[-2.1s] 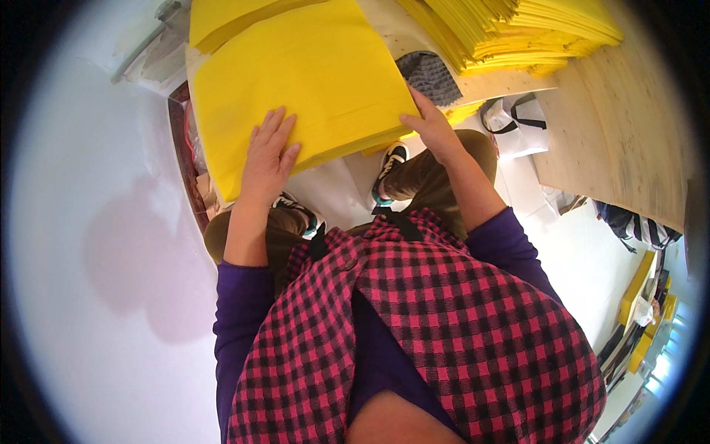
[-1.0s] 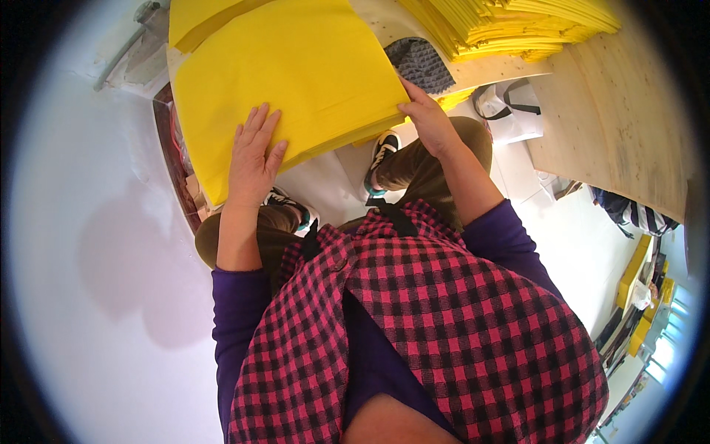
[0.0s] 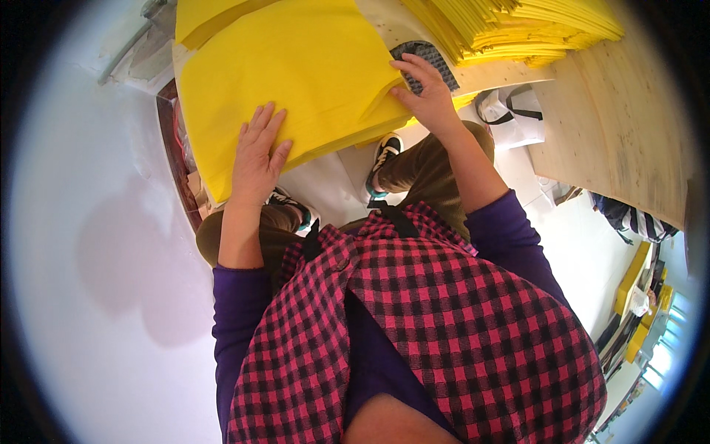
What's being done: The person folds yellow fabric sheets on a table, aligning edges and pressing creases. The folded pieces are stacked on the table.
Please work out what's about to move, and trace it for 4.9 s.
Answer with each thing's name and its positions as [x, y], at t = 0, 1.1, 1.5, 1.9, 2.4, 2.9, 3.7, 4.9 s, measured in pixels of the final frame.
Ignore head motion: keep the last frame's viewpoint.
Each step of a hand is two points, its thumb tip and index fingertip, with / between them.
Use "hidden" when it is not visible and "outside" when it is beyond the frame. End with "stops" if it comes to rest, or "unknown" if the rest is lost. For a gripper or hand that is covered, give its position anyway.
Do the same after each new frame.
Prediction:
right hand: [392, 92]/[393, 62] [378, 62]/[375, 57] [348, 24]/[349, 22] [398, 29]/[399, 26] [417, 65]/[420, 60] [405, 99]/[400, 89] [373, 52]/[376, 50] [409, 65]/[409, 56]

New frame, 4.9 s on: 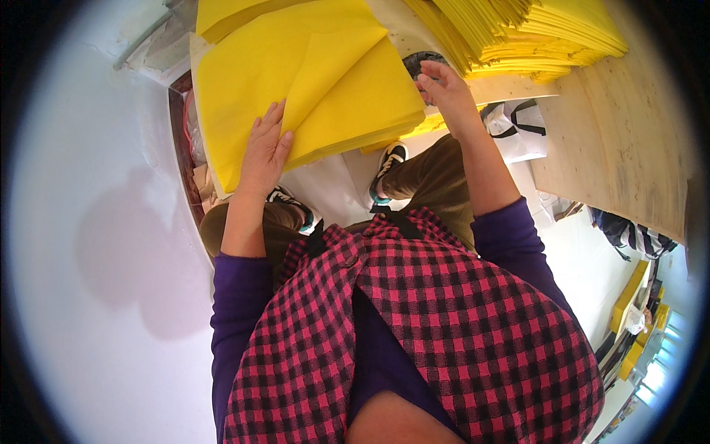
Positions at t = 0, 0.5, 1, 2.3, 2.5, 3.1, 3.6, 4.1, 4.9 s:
right hand: [420, 74]/[421, 65] [413, 93]/[421, 75] [377, 50]/[367, 43] [407, 98]/[406, 93] [405, 94]/[406, 91] [395, 71]/[399, 68] [344, 15]/[345, 10] [412, 106]/[409, 95] [405, 89]/[408, 86]

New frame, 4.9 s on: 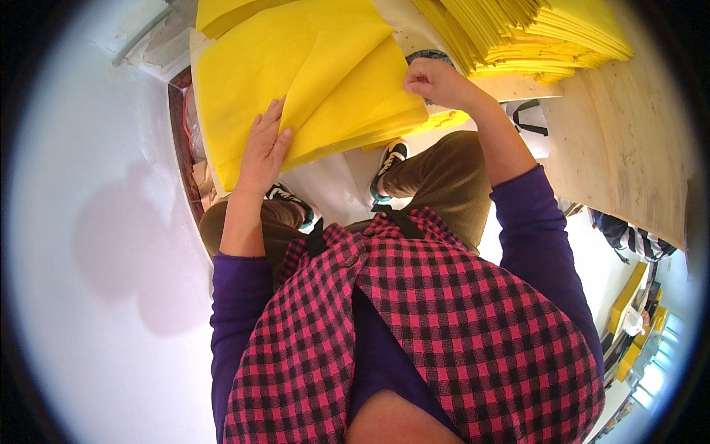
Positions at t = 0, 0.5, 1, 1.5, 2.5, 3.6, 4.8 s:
right hand: [408, 88]/[412, 85] [399, 65]/[404, 63] [373, 29]/[374, 25] [361, 11]/[363, 9] [424, 68]/[429, 56] [393, 59]/[386, 16] [399, 54]/[398, 51]

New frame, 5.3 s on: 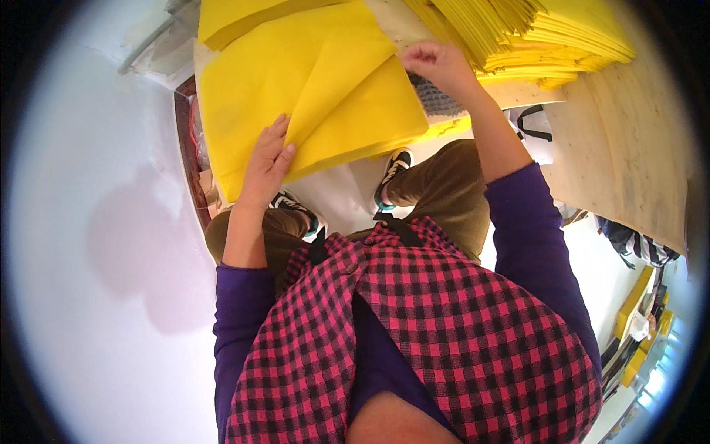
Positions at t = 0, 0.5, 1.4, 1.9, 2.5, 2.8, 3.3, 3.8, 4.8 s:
left hand: [293, 145]/[295, 131] [293, 145]/[295, 128] [295, 144]/[297, 130] [295, 144]/[297, 130] [300, 151]/[301, 129] [297, 148]/[297, 124] [297, 152]/[296, 129] [301, 154]/[312, 132] [222, 182]/[223, 154]
right hand: [402, 66]/[403, 58] [414, 117]/[413, 110] [411, 95]/[411, 91] [405, 85]/[406, 80] [363, 34]/[365, 32] [373, 34]/[372, 22] [386, 82]/[376, 36] [390, 91]/[378, 47] [398, 89]/[389, 79]

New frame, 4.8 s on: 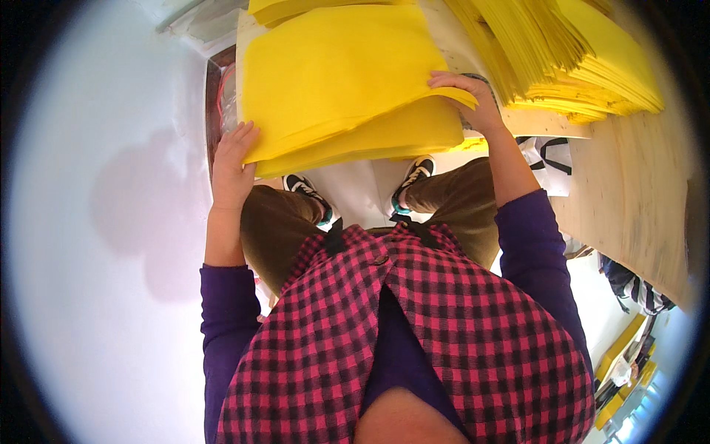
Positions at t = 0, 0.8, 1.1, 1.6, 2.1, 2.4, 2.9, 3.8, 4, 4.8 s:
left hand: [249, 155]/[256, 127] [246, 143]/[245, 120] [264, 142]/[233, 113] [264, 145]/[248, 111] [266, 148]/[256, 117] [259, 147]/[265, 126] [245, 129]/[247, 119] [243, 117]/[251, 118] [249, 119]/[254, 127] [254, 122]/[255, 129]
right hand: [440, 97]/[434, 86] [445, 103]/[438, 87] [444, 99]/[443, 73] [445, 97]/[446, 69] [446, 104]/[440, 83] [447, 105]/[439, 94] [444, 88]/[442, 85] [441, 79]/[442, 81] [436, 78]/[446, 85] [438, 80]/[454, 73]

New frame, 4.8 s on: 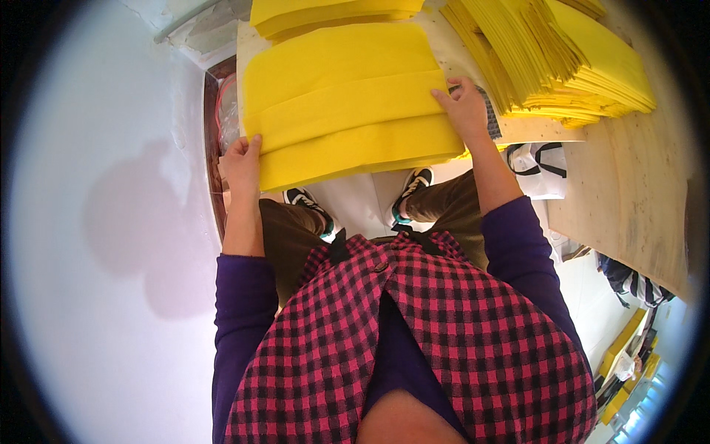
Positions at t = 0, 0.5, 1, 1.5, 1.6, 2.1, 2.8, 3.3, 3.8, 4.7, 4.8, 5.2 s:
left hand: [257, 135]/[258, 142] [256, 134]/[257, 140] [254, 133]/[253, 138] [386, 137]/[377, 100] [386, 131]/[371, 95] [305, 124]/[280, 101] unknown
right hand: [437, 91]/[452, 84] [331, 116]/[335, 77] [373, 108]/[392, 77] unknown

